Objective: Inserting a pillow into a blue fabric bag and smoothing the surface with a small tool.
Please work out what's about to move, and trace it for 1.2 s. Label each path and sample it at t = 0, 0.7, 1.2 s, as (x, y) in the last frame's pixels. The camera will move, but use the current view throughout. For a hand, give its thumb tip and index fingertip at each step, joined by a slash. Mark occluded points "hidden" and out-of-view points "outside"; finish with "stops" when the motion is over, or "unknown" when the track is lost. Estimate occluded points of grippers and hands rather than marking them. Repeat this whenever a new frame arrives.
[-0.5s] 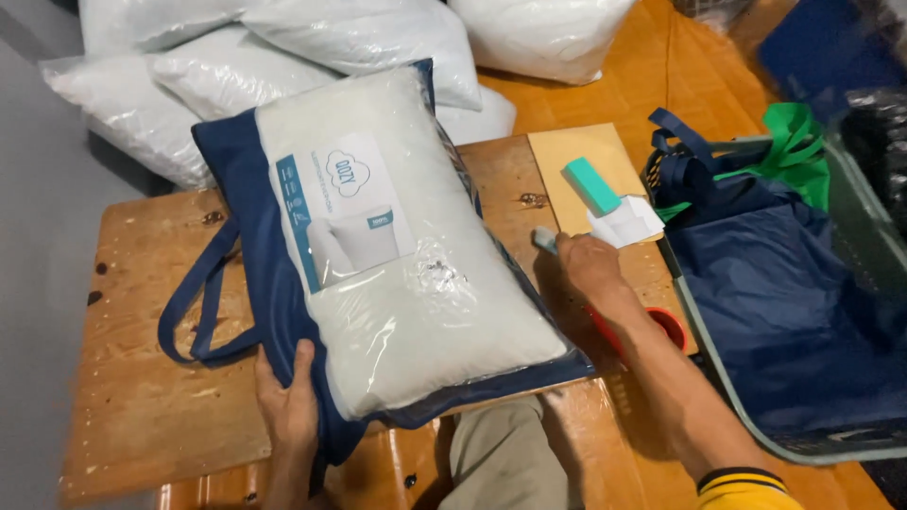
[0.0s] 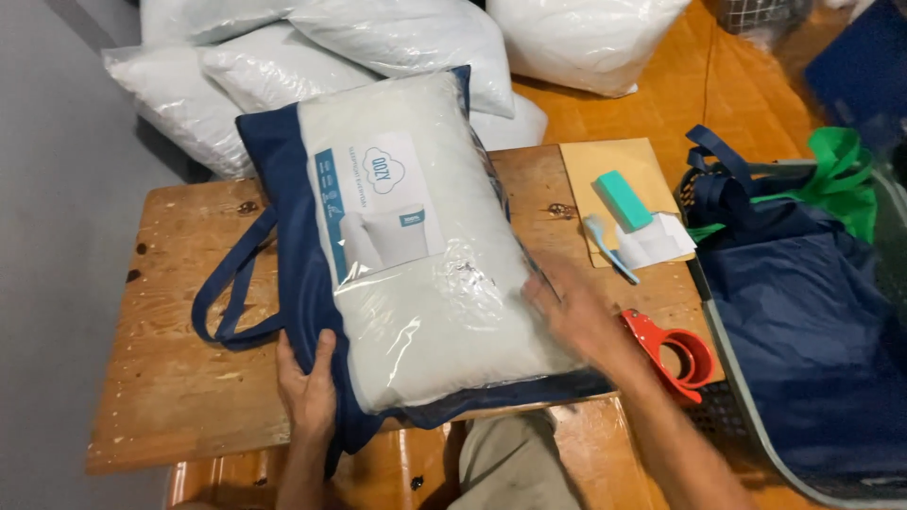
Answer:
white pillow in blue fabric bag: (414, 248) (376, 234) (392, 227)
small light blue brush: (608, 248) (608, 248) (580, 243)
left hand: (325, 331)/(282, 323) (304, 319)/(299, 337) (299, 336)/(290, 345)
right hand: (533, 277)/(525, 263) (477, 291)/(502, 244) (597, 249)/(593, 237)

